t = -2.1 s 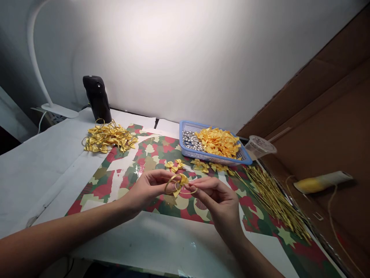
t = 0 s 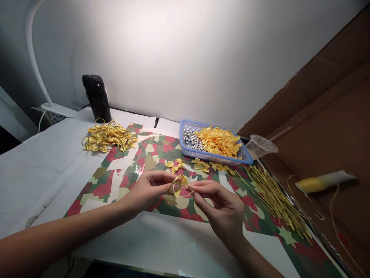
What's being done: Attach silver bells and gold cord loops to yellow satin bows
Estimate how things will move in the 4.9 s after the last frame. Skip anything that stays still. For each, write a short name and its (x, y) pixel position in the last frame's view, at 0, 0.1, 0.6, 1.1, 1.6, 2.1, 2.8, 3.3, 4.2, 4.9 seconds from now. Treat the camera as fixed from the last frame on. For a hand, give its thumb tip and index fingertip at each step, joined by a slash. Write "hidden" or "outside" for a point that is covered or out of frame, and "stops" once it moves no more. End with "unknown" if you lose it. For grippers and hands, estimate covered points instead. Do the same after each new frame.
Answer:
yellow satin bow with gold cord loop and bell: (181, 185) (181, 185) (182, 186) (182, 187) (182, 186) (182, 187) (182, 187) (181, 188) (180, 189) (182, 200)
left hand: (181, 186)/(181, 182) (181, 186)/(182, 182) (182, 186)/(181, 182) (183, 187)/(183, 183) (181, 186)/(181, 180) (181, 188)/(182, 181) (183, 189)/(182, 184) (181, 188)/(182, 184) (182, 191)/(169, 183) (183, 202)/(166, 190)
right hand: (194, 192)/(193, 192) (193, 191)/(192, 192) (193, 189)/(194, 191) (191, 189)/(193, 191) (190, 186)/(192, 187) (190, 186)/(193, 188) (189, 187)/(192, 189) (189, 187)/(190, 188) (186, 189)/(184, 192) (184, 205)/(189, 199)

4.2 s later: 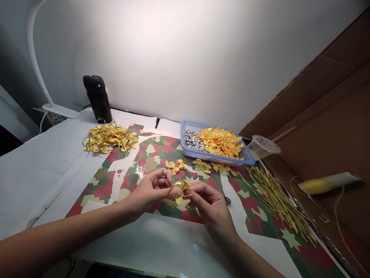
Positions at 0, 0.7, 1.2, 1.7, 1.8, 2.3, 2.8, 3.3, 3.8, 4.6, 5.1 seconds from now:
yellow satin bow with gold cord loop and bell: (182, 191) (183, 202) (182, 202) (180, 204) (177, 205) (178, 209) (181, 207) (181, 206) (181, 205) (179, 205) (177, 200)
left hand: (183, 193)/(170, 185) (185, 205)/(167, 192) (186, 201)/(163, 191) (179, 204)/(164, 196) (179, 202)/(164, 195) (182, 207)/(165, 197) (182, 207)/(165, 197) (179, 206)/(163, 196) (178, 205)/(163, 195) (178, 205)/(164, 198) (176, 199)/(162, 194)
right hand: (187, 191)/(185, 194) (186, 208)/(190, 201) (201, 188)/(191, 179) (187, 195)/(181, 196) (181, 202)/(178, 202) (183, 201)/(182, 207) (195, 196)/(195, 201) (197, 206)/(197, 211) (201, 209)/(202, 215) (195, 201)/(195, 207) (183, 196)/(180, 199)

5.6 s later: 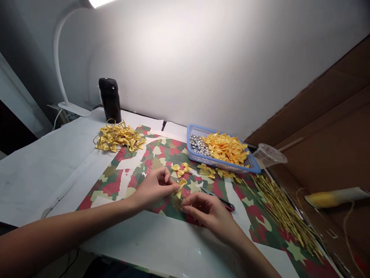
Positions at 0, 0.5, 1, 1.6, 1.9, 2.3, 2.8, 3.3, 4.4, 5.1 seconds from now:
yellow satin bow with gold cord loop and bell: (180, 188) (182, 184) (187, 191) stops
left hand: (181, 186)/(164, 182) (187, 187)/(167, 183) (191, 190)/(173, 188) (192, 192)/(175, 188) (192, 191)/(175, 188) (191, 195)/(177, 189) (190, 194)/(177, 186) (191, 194)/(179, 187) (194, 190)/(183, 188) (194, 196)/(185, 189)
right hand: (182, 206)/(184, 209) (210, 187)/(206, 188) (197, 190)/(196, 189) (197, 186)/(196, 187) (196, 186)/(196, 187) (196, 187)/(195, 187) (196, 187)/(196, 188) (196, 187)/(196, 187) stops

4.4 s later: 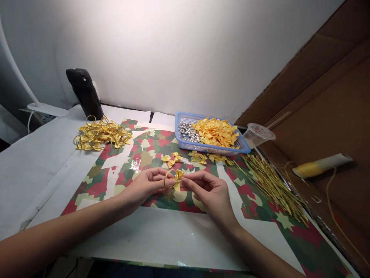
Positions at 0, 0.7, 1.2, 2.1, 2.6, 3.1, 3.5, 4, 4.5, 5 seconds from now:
yellow satin bow with gold cord loop and bell: (178, 180) (176, 181) (175, 180) (178, 189) (178, 186) (177, 182) (177, 182) (177, 181) (174, 183) (174, 183)
left hand: (180, 182)/(171, 180) (181, 187)/(172, 181) (179, 189)/(169, 184) (179, 191)/(173, 200) (180, 189)/(175, 195) (177, 186)/(176, 189) (175, 185)/(175, 188) (177, 183)/(175, 187) (177, 187)/(171, 189) (175, 187)/(171, 189)
right hand: (182, 179)/(184, 180) (181, 180)/(182, 180) (179, 182)/(181, 183) (186, 194)/(183, 195) (183, 191)/(180, 191) (180, 186)/(179, 187) (179, 185)/(179, 190) (176, 186)/(176, 191) (175, 188)/(172, 193) (176, 189)/(173, 193)

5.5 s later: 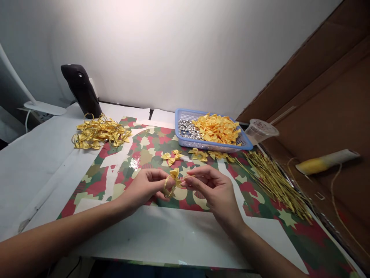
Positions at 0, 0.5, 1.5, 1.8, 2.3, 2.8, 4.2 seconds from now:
right hand: (186, 177)/(188, 176) (189, 175)/(196, 176) (183, 179)/(186, 179) (183, 180)/(183, 183) (187, 183)/(183, 186) (188, 184)/(184, 187) (189, 187)/(185, 190)

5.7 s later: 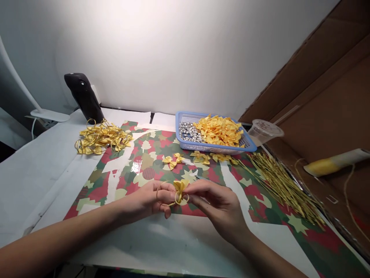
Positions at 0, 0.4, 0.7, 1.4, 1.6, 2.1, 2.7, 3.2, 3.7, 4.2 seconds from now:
yellow satin bow with gold cord loop and bell: (180, 191) (180, 195) (178, 197) (177, 195) (177, 194) (178, 195) (176, 198) (174, 192) (173, 188) (173, 189)
left hand: (181, 199)/(177, 205) (180, 199)/(175, 201) (178, 201)/(176, 204) (176, 200)/(175, 203) (174, 199)/(174, 202) (175, 199)/(174, 202) (174, 196)/(170, 193) (172, 191)/(168, 190) (175, 192)/(171, 183) (178, 193)/(170, 187)
right hand: (187, 195)/(183, 195) (193, 192)/(180, 180) (183, 199)/(179, 199) (184, 194)/(179, 199) (190, 193)/(190, 198) (192, 200)/(193, 205) (191, 185)/(191, 187) (187, 188)/(187, 189) (178, 190)/(177, 191) (176, 188)/(177, 191)

